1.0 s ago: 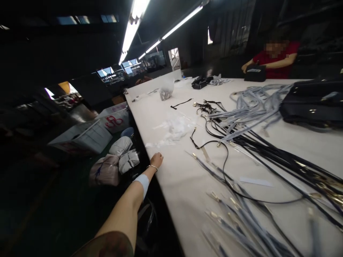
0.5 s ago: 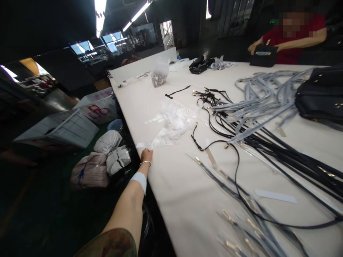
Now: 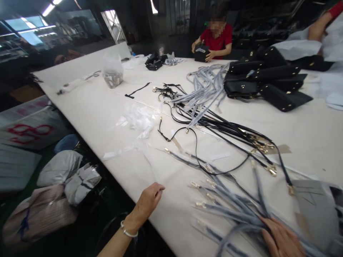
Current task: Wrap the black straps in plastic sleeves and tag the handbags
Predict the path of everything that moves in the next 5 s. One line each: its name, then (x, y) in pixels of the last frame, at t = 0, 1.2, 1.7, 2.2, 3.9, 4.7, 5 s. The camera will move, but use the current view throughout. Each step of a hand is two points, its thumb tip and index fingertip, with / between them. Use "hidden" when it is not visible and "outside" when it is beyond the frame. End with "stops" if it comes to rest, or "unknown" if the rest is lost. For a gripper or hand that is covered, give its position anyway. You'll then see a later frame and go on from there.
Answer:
black strap with gold clasps: (197, 153) (195, 141) (206, 181) (228, 237) outside outside hidden
long translucent plastic sleeve: (149, 163) (129, 166) (102, 95) (231, 160) outside hidden hidden
left hand: (159, 192)/(165, 189) (143, 184)/(147, 185) outside unknown
right hand: (266, 235)/(258, 221) (172, 139)/(173, 139) (240, 129)/(238, 116) (300, 246)/(274, 192) unknown

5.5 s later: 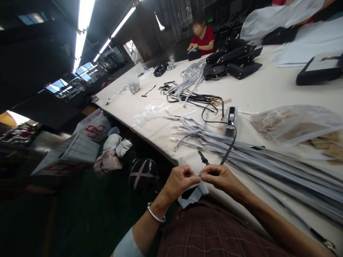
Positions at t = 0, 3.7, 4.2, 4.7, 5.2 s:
black strap with gold clasps: (235, 137) (172, 162) (187, 160) (182, 159) (183, 161)
long translucent plastic sleeve: (194, 194) (168, 199) (169, 202) (174, 198) (176, 193)
left hand: (200, 178)/(194, 179) (171, 186)/(183, 183) (173, 186)/(184, 185) (178, 183)/(179, 182) (180, 178)/(182, 179)
right hand: (201, 176)/(201, 176) (188, 184)/(187, 178) (193, 168)/(191, 161) (194, 173)/(190, 158) (195, 174)/(190, 162)

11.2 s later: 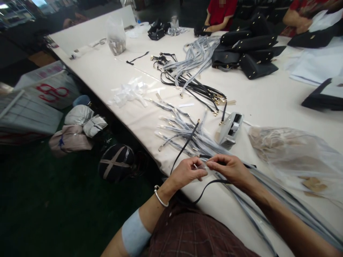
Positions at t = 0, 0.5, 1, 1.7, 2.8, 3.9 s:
black strap with gold clasps: (200, 197) (202, 194) (194, 192) (193, 197) (193, 205) (192, 206)
long translucent plastic sleeve: (204, 170) (196, 165) (182, 176) (183, 180) (193, 187) (194, 188)
left hand: (208, 174)/(204, 171) (198, 163)/(197, 168) (189, 167)/(191, 174) (190, 171)/(194, 175) (199, 195)/(190, 183) (195, 192)/(193, 193)
right hand: (206, 163)/(208, 166) (221, 151)/(214, 151) (228, 156)/(220, 160) (219, 165)/(209, 169) (213, 181)/(212, 183) (211, 187)/(212, 193)

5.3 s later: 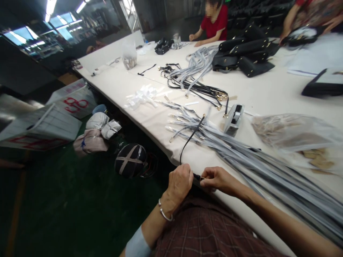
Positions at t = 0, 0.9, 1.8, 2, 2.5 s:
black strap with gold clasps: (181, 158) (177, 171) (180, 169) (180, 172) (185, 182)
long translucent plastic sleeve: (193, 177) (172, 176) (167, 188) (164, 192) (154, 209)
left hand: (190, 171)/(190, 174) (168, 187)/(176, 184) (164, 190)/(169, 189) (157, 191)/(162, 192) (154, 197)/(155, 203)
right hand: (201, 184)/(203, 183) (177, 206)/(176, 208) (165, 195)/(167, 198) (167, 201)/(168, 199) (156, 209)/(157, 209)

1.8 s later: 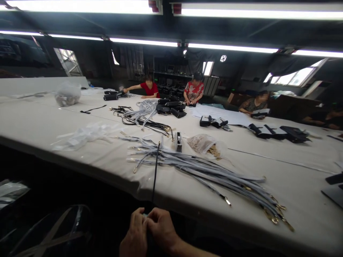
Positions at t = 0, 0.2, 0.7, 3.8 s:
black strap with gold clasps: (154, 186) (155, 187) (161, 191) (68, 125)
long translucent plastic sleeve: (145, 216) (143, 222) (135, 248) (90, 193)
left hand: (142, 219)/(146, 217) (135, 223)/(140, 224) (132, 232)/(135, 241) (85, 154)/(91, 155)
right hand: (145, 220)/(148, 222) (148, 225)/(149, 223) (140, 238)/(141, 239) (48, 81)/(51, 69)

